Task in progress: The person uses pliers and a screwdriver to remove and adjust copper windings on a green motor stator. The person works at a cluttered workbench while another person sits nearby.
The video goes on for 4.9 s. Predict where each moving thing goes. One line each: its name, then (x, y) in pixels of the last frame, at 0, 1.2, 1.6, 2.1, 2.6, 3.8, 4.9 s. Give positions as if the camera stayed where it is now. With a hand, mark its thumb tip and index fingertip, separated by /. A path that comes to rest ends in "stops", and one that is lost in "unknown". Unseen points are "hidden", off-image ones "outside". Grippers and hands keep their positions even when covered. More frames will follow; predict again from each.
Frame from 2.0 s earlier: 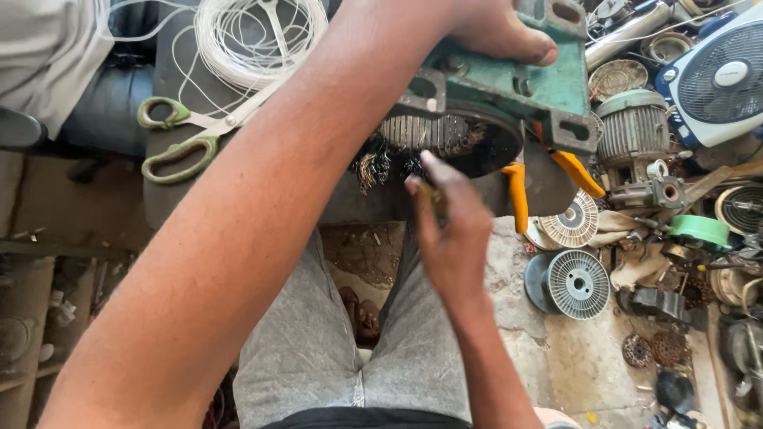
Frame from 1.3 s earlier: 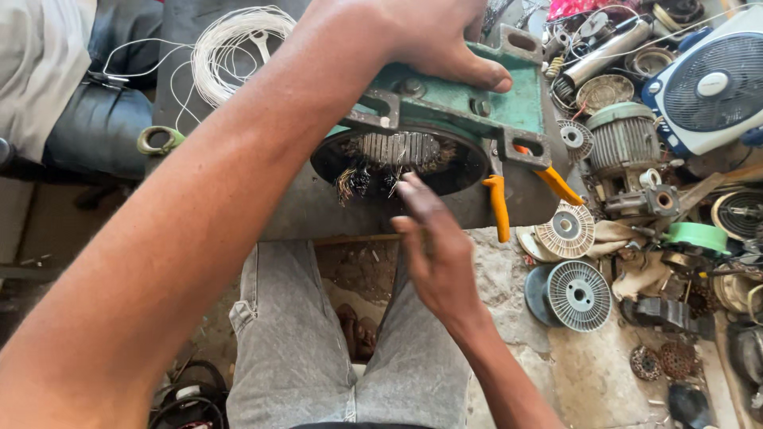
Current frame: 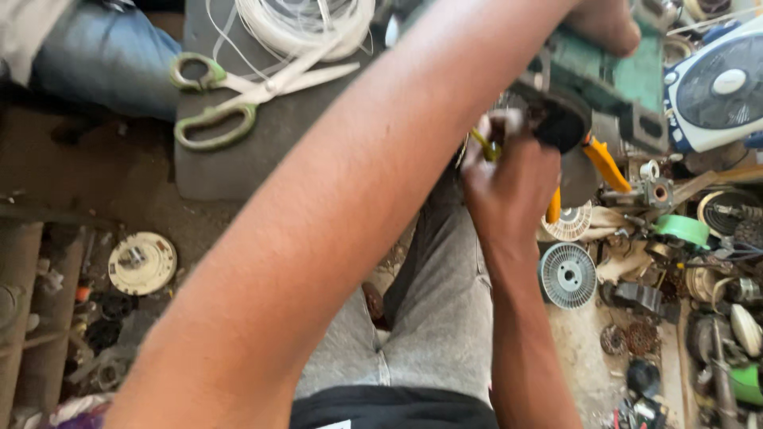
small yellow screwdriver: (484, 144) hidden (505, 200) (470, 164) (724, 153) (499, 157) (501, 145)
left hand: (625, 65)/(588, 27) outside/(436, 10) (404, 68)/(412, 22) (417, 21)/(426, 13) (387, 40)/(377, 31) (383, 76)/(397, 57) (388, 98)/(392, 59)
right hand: (479, 138)/(488, 124) (477, 115)/(484, 124) (482, 183)/(471, 164) (453, 149)/(471, 119) (712, 100)/(705, 85) (503, 159)/(501, 149) (490, 131)/(494, 126)

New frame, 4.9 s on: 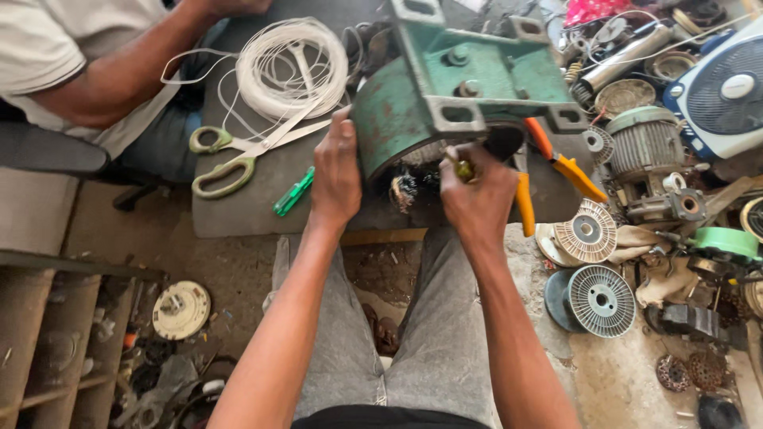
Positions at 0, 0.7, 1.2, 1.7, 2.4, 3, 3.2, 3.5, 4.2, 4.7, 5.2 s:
small yellow screwdriver: (463, 169) (479, 169) (460, 160) (489, 212) (432, 231) (474, 189) (475, 186) (475, 188) (473, 185) (468, 171) (463, 157)
left hand: (353, 141)/(351, 111) (350, 97)/(370, 91) (389, 109)/(398, 99) (392, 84)/(397, 39) (397, 65)/(406, 32) (385, 45)/(383, 10) (351, 51)/(354, 16) (355, 147)/(343, 93) stops
right hand: (449, 158)/(454, 154) (463, 154)/(472, 158) (455, 155)/(468, 154) (472, 193)/(479, 187) (438, 213)/(444, 180) (465, 183)/(467, 174) (466, 181)/(467, 173) (465, 181)/(468, 172) (463, 178)/(467, 171) (485, 157)/(484, 163) (446, 148)/(450, 159)

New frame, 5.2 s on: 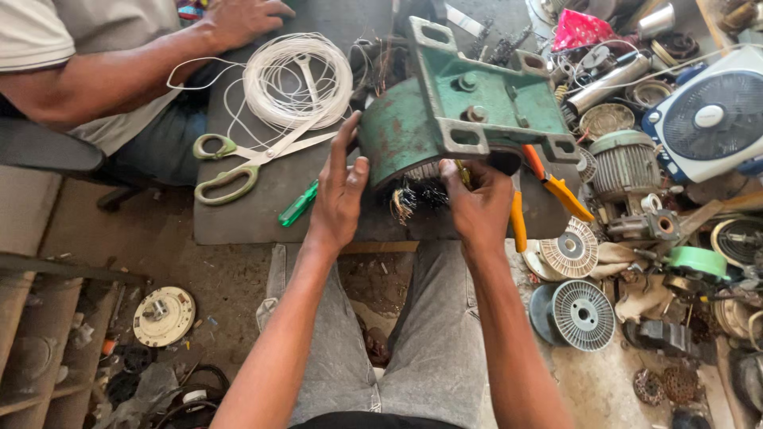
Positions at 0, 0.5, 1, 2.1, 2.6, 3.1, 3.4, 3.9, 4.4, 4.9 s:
small yellow screwdriver: (463, 174) (465, 183) (469, 187) (346, 265) (374, 317) (453, 188) (544, 36) (490, 36) (530, 29) (527, 32)
orange and black pliers: (533, 157) (533, 157) hidden hidden hidden (596, 156) (646, 202) (468, 264) (443, 224) (441, 220)
left hand: (361, 159)/(352, 114) (363, 160)/(355, 115) (363, 157)/(353, 112) (351, 258)/(363, 272) (371, 302)/(382, 315) (532, 205)/(504, 179) (544, 89)/(510, 67) (499, 91)/(470, 71) (525, 86)/(497, 54) (526, 87)/(502, 47)
right hand: (446, 165)/(449, 176) (452, 173)/(452, 183) (451, 182)/(468, 178) (506, 147)/(534, 123) (527, 127)/(544, 128) (599, 165)/(581, 199) (628, 221)/(643, 202) (495, 288)/(463, 280) (463, 236)/(445, 236) (463, 232)/(433, 227)

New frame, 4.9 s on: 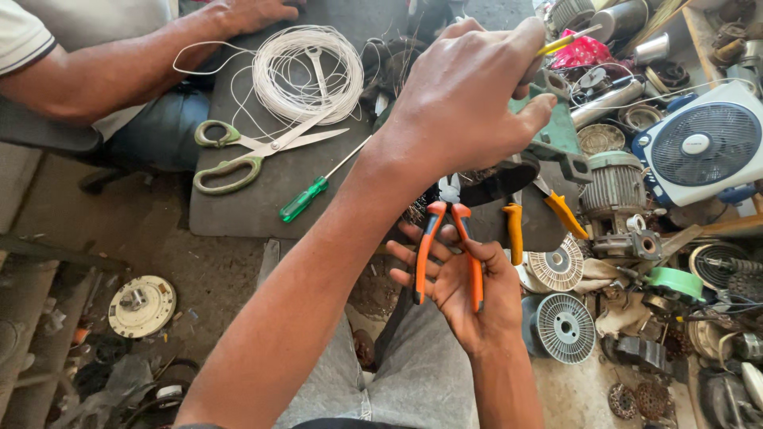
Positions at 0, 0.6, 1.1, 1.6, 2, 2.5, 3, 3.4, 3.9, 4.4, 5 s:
small yellow screwdriver: (557, 45) (552, 49) (548, 53) (546, 50) (550, 50) (537, 47) (484, 40) (463, 42) (471, 44) (485, 45) (414, 57)
orange and black pliers: (448, 226) (454, 232) (447, 225) (436, 206) (443, 265) (454, 231) (433, 255) (427, 208) (564, 251) (536, 191) (564, 181)
yellow-handled snips: (534, 207) (534, 207) (534, 207) (534, 207) (534, 207) (534, 207) (534, 207) (534, 207) (534, 207) (517, 202) (537, 225)
left hand: (550, 100)/(530, 58) (542, 105)/(512, 77) (543, 106)/(511, 84) (543, 105)/(512, 81) (545, 107)/(514, 82) (535, 101)/(504, 81) (492, 92)/(455, 76) (479, 93)/(436, 80) (488, 93)/(439, 88) (494, 98)/(455, 89) (454, 58)/(434, 90)
right hand: (471, 240)/(441, 233) (468, 259)/(435, 220) (464, 277)/(437, 216) (426, 243)/(429, 225) (449, 322)/(435, 261) (465, 270)/(442, 229) (448, 319)/(414, 245) (433, 242)/(409, 211) (539, 268)/(561, 265) (532, 218)/(541, 193) (552, 171)/(567, 168)

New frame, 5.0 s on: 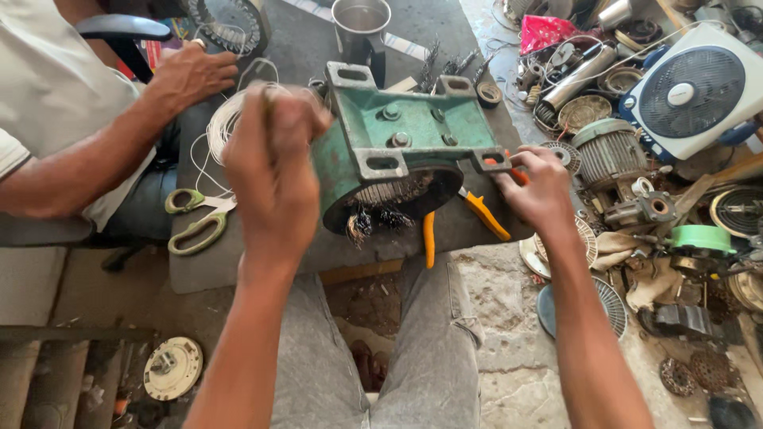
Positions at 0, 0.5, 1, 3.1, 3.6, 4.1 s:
small yellow screwdriver: (269, 113) (444, 226) (395, 41) hidden hidden hidden
left hand: (294, 108)/(309, 132) (304, 244)/(312, 206) (311, 160)/(320, 152) (285, 87)/(290, 93) (282, 85)/(288, 93) (281, 114)/(295, 122)
right hand: (497, 163)/(512, 157) (434, 226)/(427, 203) (402, 68)/(414, 52) unknown

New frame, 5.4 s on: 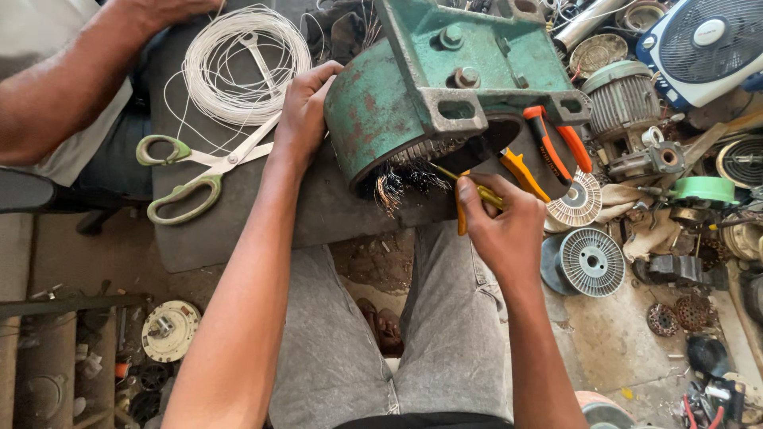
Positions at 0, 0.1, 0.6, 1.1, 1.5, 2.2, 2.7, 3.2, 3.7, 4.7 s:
small yellow screwdriver: (475, 188) (475, 189) (448, 169) (451, 167) (452, 160) (462, 191) (435, 159) (473, 201) (468, 185) (465, 187)
left hand: (338, 78)/(352, 89) (339, 77)/(352, 88) (338, 76)/(350, 88) (340, 77)/(349, 84) (346, 74)/(352, 79) (349, 79)/(356, 80) (358, 86)/(357, 77) (341, 57)/(353, 67) (324, 41)/(333, 71) (332, 44)/(339, 74)
right hand: (464, 184)/(469, 181) (464, 178)/(467, 177) (471, 162)/(450, 188) (434, 163)/(441, 166) (435, 154)/(437, 153) (435, 183)/(442, 175) (433, 158)/(439, 138) (464, 203)/(470, 184) (456, 181)/(460, 168) (453, 182)/(457, 174)

